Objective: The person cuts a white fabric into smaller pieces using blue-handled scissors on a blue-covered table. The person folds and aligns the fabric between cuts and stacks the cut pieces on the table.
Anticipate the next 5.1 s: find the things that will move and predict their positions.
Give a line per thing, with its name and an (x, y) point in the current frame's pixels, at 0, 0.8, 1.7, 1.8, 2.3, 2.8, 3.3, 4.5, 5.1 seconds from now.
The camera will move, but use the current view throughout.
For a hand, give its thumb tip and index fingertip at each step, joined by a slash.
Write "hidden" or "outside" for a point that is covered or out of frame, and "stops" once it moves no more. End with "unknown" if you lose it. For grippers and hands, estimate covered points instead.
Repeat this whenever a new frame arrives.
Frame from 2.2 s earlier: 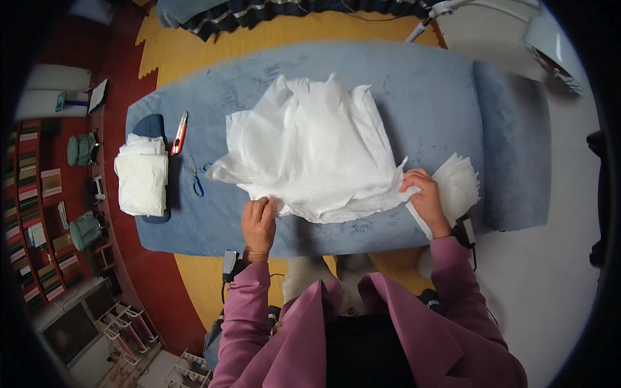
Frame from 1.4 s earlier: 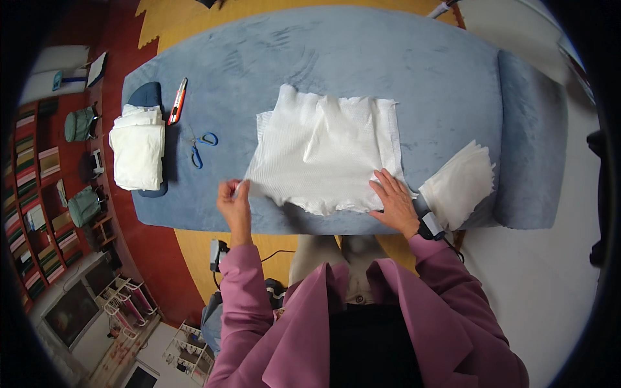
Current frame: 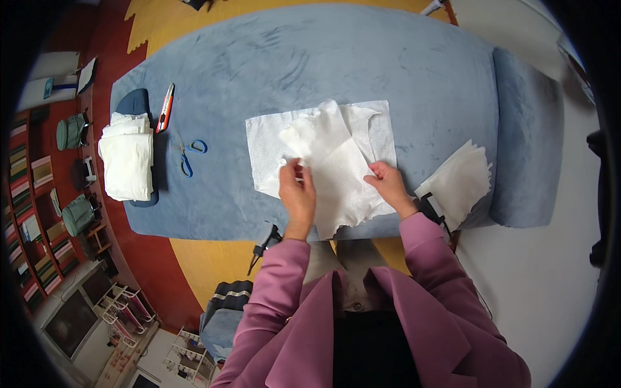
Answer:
white fabric piece: (332, 170) (339, 169) (351, 166) (352, 164) (364, 169) (372, 146) (355, 195) (358, 203) (417, 220)
left hand: (311, 170)/(299, 160) (314, 139)/(311, 138) (309, 160)/(307, 148) (304, 152)/(301, 144) (327, 146)/(336, 133) (311, 213)/(314, 198) (326, 251)/(336, 242) (346, 229)/(340, 231) (371, 248)/(374, 228)
right hand: (364, 176)/(368, 169) (353, 137)/(359, 130) (381, 126)/(381, 122) (390, 125)/(390, 122) (411, 151)/(405, 128) (435, 205)/(415, 191) (375, 231)/(368, 220) (392, 206)/(396, 202) (424, 251)/(434, 222)

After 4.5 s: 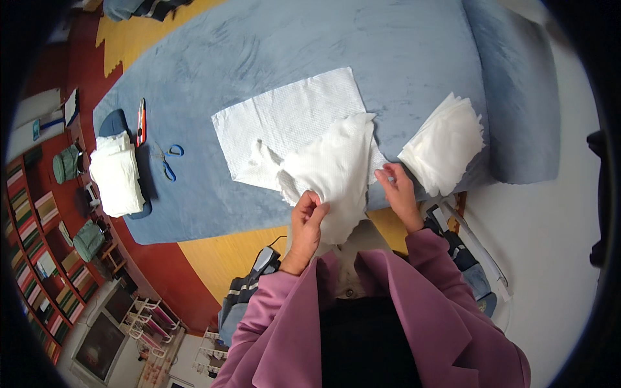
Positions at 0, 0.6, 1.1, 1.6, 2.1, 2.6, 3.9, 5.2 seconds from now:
white fabric piece: (332, 177) (396, 187) (473, 159) (450, 147) (448, 145) (448, 145) (448, 145) hidden
white fabric piece: (289, 126) (289, 126) (289, 126) (289, 126) (299, 150) (300, 163) (303, 165) (439, 146)
left hand: (327, 206)/(319, 210) (353, 223)/(352, 201) (434, 155)/(433, 156) (315, 167)/(310, 148) (248, 221)/(253, 224) (224, 201)/(232, 207) (249, 196)/(248, 197) (425, 159)/(435, 144)
right hand: (377, 175)/(382, 170) (413, 220)/(419, 186) (496, 145)/(506, 135) (429, 138)/(445, 121) (366, 188)/(373, 182) (379, 155)/(371, 164) (299, 196)/(298, 182) (445, 166)/(444, 162)

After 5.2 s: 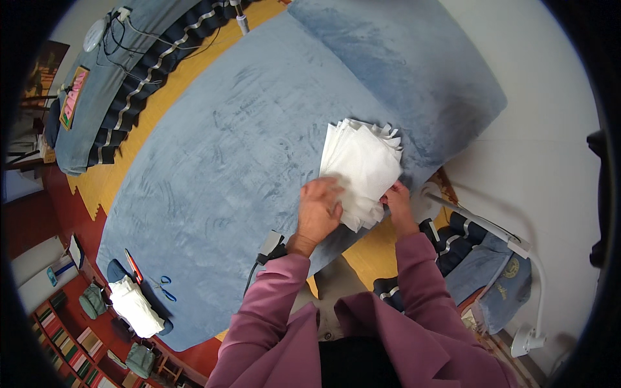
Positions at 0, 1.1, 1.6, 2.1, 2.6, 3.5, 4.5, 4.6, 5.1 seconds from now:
stack of cut white fabric pieces: (359, 173) (218, 361) outside (168, 363) (183, 300) (150, 233) stops
large white fabric sheet: (137, 310) (137, 310) (137, 310) (137, 310) (137, 310) (135, 342) (174, 328) (198, 341) (263, 257)
left hand: (339, 203)/(341, 184) (237, 373)/(227, 360) outside (167, 368)/(166, 362) (163, 325)/(159, 320) (127, 355)/(119, 353) (120, 324)/(120, 316) (143, 342)/(141, 335) (237, 301)/(227, 295)
right hand: (380, 184)/(378, 179) (223, 369)/(214, 345) outside/(183, 384) (175, 368)/(171, 352) (186, 317)/(190, 294) (129, 358)/(122, 355) (236, 363)/(226, 350) outside (332, 295)/(321, 291)

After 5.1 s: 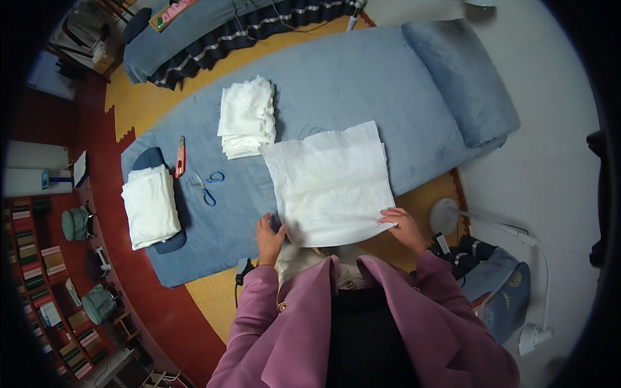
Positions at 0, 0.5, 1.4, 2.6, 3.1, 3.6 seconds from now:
large white fabric sheet: (330, 186) (334, 193) (327, 196) (368, 123) (341, 206) (318, 200)
left hand: (285, 226)/(275, 218) (284, 235)/(288, 238) (283, 232)/(288, 236) (244, 144)/(243, 133) (235, 248)/(235, 242) (228, 169)/(231, 170)
right hand: (390, 228)/(381, 222) (395, 231)/(389, 225) (365, 244)/(368, 245) (486, 122)/(481, 119) (450, 222)/(450, 189) (385, 126)/(382, 129)

